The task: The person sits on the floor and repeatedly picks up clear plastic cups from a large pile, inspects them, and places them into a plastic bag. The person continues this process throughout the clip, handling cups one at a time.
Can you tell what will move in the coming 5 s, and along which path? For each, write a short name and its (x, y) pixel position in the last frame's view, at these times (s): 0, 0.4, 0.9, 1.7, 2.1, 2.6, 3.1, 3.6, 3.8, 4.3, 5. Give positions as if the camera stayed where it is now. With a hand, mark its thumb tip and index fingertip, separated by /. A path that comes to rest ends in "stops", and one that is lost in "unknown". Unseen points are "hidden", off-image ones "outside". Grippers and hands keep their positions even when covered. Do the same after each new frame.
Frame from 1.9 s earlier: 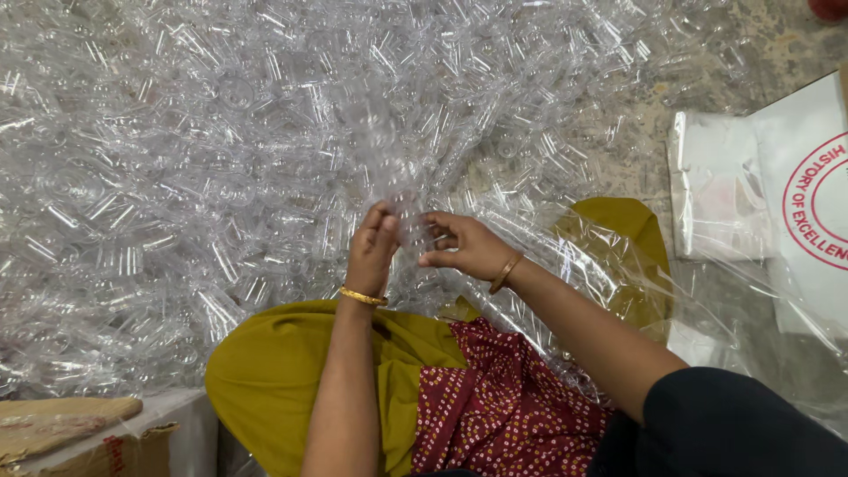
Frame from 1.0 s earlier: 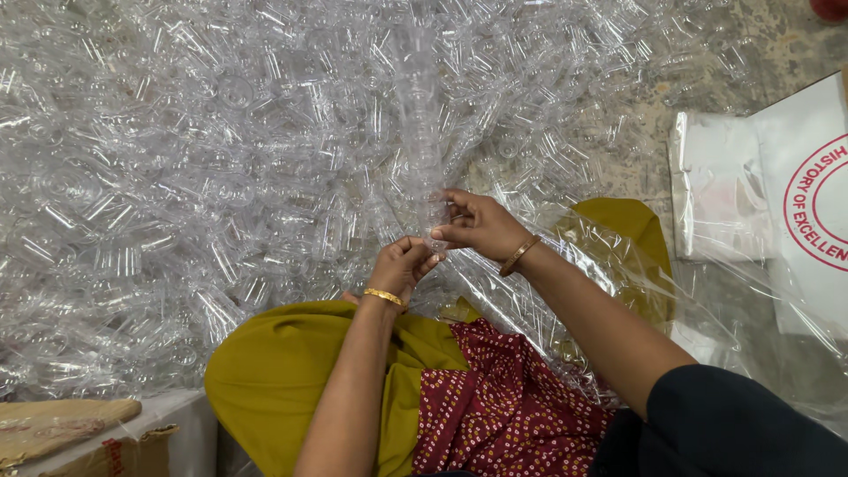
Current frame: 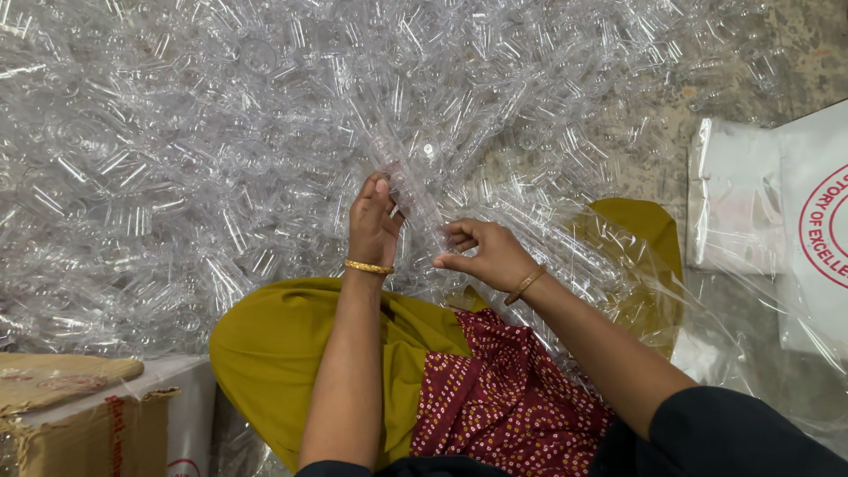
long stack of clear plastic cups: (409, 186) (406, 186) (409, 188) (409, 211) (408, 212) (451, 160) (428, 92) (429, 132) (438, 121) (412, 176) (478, 176)
left hand: (380, 183)/(392, 173) (378, 181)/(391, 169) (378, 185)/(394, 171) (340, 165)/(334, 146) (304, 170)/(322, 147) (343, 175)/(347, 155) (422, 209)/(424, 183) (430, 228)/(438, 226) (428, 227)/(433, 228) (366, 174)/(346, 150) (394, 202)/(383, 176)
right hand: (437, 267)/(447, 231) (441, 262)/(454, 234) (439, 269)/(457, 231) (449, 280)/(460, 240) (455, 280)/(466, 237) (462, 242)/(471, 203) (432, 193)/(436, 152) (436, 225)/(449, 172) (441, 224)/(455, 171) (439, 270)/(438, 219) (483, 242)/(485, 186)

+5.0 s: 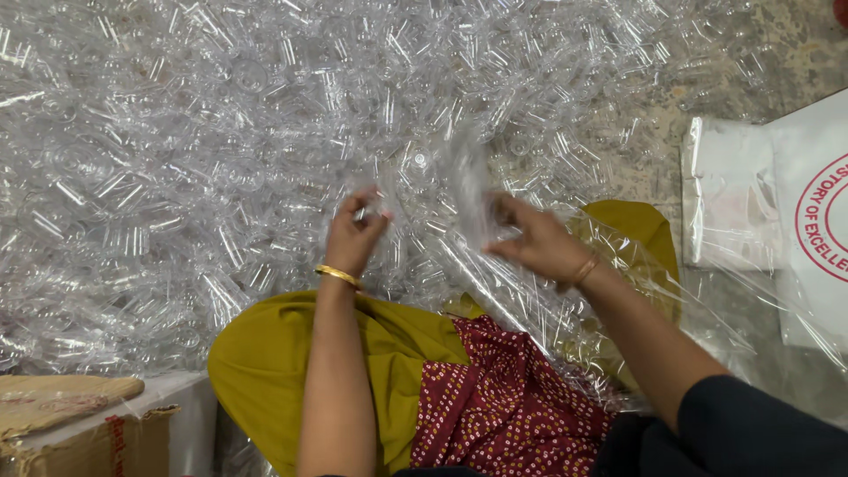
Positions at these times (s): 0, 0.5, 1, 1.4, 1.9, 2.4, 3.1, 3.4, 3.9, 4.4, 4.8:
long stack of clear plastic cups: (470, 186) (448, 148) (420, 168) (423, 171) (412, 156) (382, 197) (395, 207) (395, 208) (417, 211) (479, 231) (645, 208)
left hand: (390, 213)/(377, 188) (438, 255)/(427, 207) (435, 246)/(416, 201) (437, 247)/(418, 203) (435, 242)/(417, 198) (370, 200)/(375, 169) (357, 199)/(372, 173) (371, 192)/(377, 167) (376, 198)/(396, 181) (442, 205)/(453, 174) (604, 258)/(629, 254)
right hand: (478, 251)/(478, 195) (448, 223)/(450, 170) (449, 252)/(445, 247) (453, 253)/(455, 254) (467, 229)/(476, 200) (442, 275)/(443, 234) (437, 293)/(442, 252) (441, 292)/(446, 250) (461, 297)/(461, 259) (509, 308)/(523, 264) (645, 319)/(674, 276)

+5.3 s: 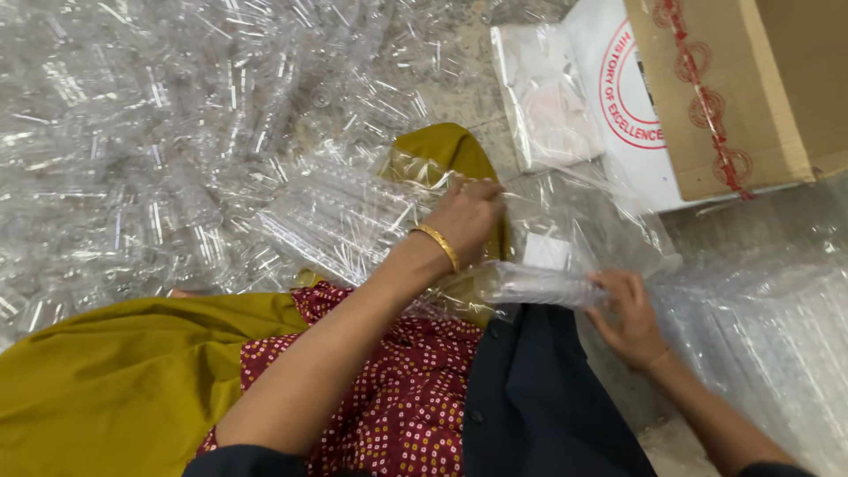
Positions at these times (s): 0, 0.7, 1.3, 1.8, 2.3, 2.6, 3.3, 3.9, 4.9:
clear plastic bag filled with cup stacks: (384, 225) (409, 220) (400, 216) (407, 149) (484, 431) (417, 278) (566, 180) (765, 341) (720, 225)
left hand: (480, 221)/(499, 203) (569, 271)/(605, 211) (562, 292)/(591, 246) (266, 291)/(239, 270) outside (320, 271)/(334, 282) (455, 200)/(480, 136) (454, 232)/(464, 228) (471, 202)/(486, 189)
right hand: (585, 308)/(590, 270) (517, 221)/(528, 191) (582, 210)/(614, 170) (621, 37)/(605, 25) (703, 374)/(673, 351) (511, 250)/(505, 254) (560, 247)/(570, 251) (795, 372)/(735, 360) (655, 246)/(718, 220)

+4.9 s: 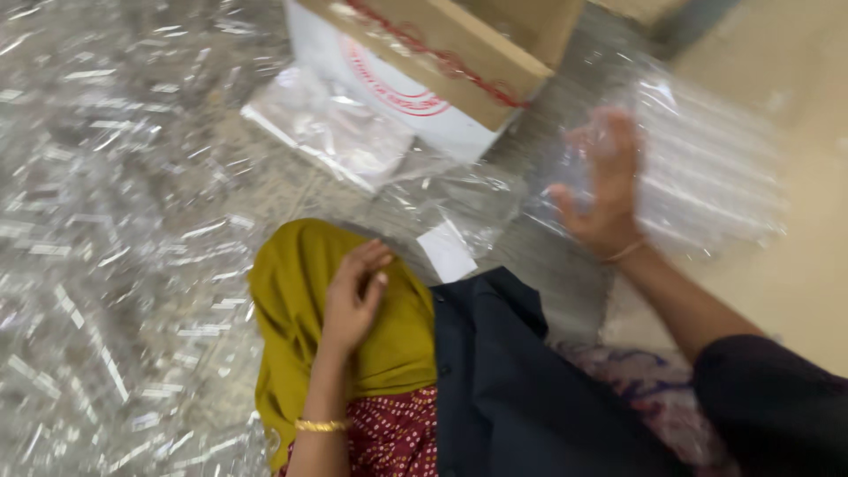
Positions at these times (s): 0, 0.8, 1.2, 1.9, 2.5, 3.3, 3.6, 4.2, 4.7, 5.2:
pile of flat plastic bags: (331, 129) (331, 129) (333, 114) (350, 129) (341, 123) (359, 137) stops
single empty clear plastic bag: hidden hidden hidden (377, 137) (348, 134) (125, 343) (157, 405) (149, 342) (217, 296) (219, 348)
left hand: (380, 274)/(382, 249) (329, 259)/(339, 242) (329, 262)/(337, 243) (334, 146)/(308, 113) (342, 150)/(325, 160) outside (98, 474)/(53, 455) (233, 394)/(135, 424) (262, 329)/(230, 334) (196, 389)/(176, 362)
right hand: (555, 187)/(583, 132) (344, 133)/(327, 111) (358, 141)/(356, 122) (399, 130)/(394, 123) (363, 157)/(350, 117) (340, 164)/(343, 133) (264, 343)/(262, 354) (272, 290)/(267, 295) (261, 303)/(267, 313) (276, 304)/(291, 302)

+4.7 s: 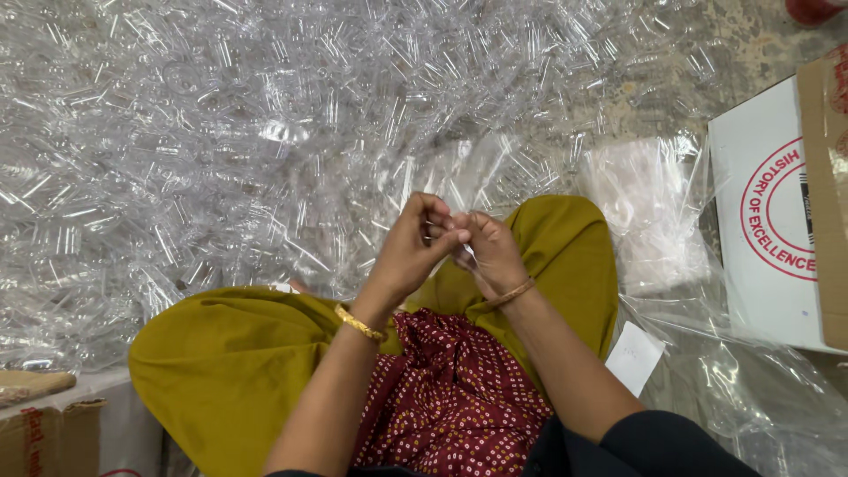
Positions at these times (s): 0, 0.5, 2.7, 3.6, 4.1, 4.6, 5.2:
single empty clear plastic bag: (457, 186) (418, 211) (455, 340) (433, 371) (433, 370) (397, 368) (397, 368)
short stack of clear plastic cups: hidden hidden hidden hidden hidden (339, 239) (366, 230)
left hand: (462, 234)/(446, 214) (389, 215)/(401, 190) (335, 252)/(334, 230) (200, 282)/(217, 285) (344, 141)/(302, 129) (340, 237)/(331, 211) (377, 240)/(363, 208)
right hand: (469, 219)/(462, 228) (474, 231)/(480, 241) (653, 228)/(662, 216) (406, 359)/(381, 332) (373, 380)/(350, 343) (445, 216)/(450, 214) (397, 224)/(386, 215)

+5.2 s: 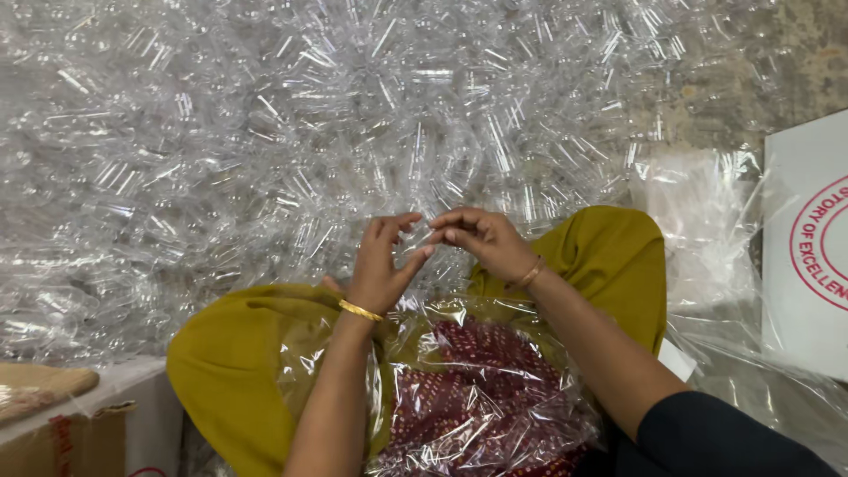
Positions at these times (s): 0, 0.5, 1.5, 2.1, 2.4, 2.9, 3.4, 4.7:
short stack of clear plastic cups: (417, 235) (420, 248) (433, 253) (446, 257) (437, 244) (401, 207) (406, 199) (395, 162)
left hand: (431, 248)/(417, 211) (404, 237)/(419, 218) (400, 249)/(420, 244) (423, 264)/(418, 262) (438, 257)/(409, 204) (379, 205)/(391, 170) (382, 195)/(403, 178) (390, 208)/(371, 168)
right hand: (451, 230)/(437, 219) (485, 214)/(483, 190) (454, 245)/(452, 203) (460, 269)/(462, 216) (461, 231)/(454, 199) (482, 123)/(487, 79) (455, 114)/(446, 95) (487, 133)/(452, 114)

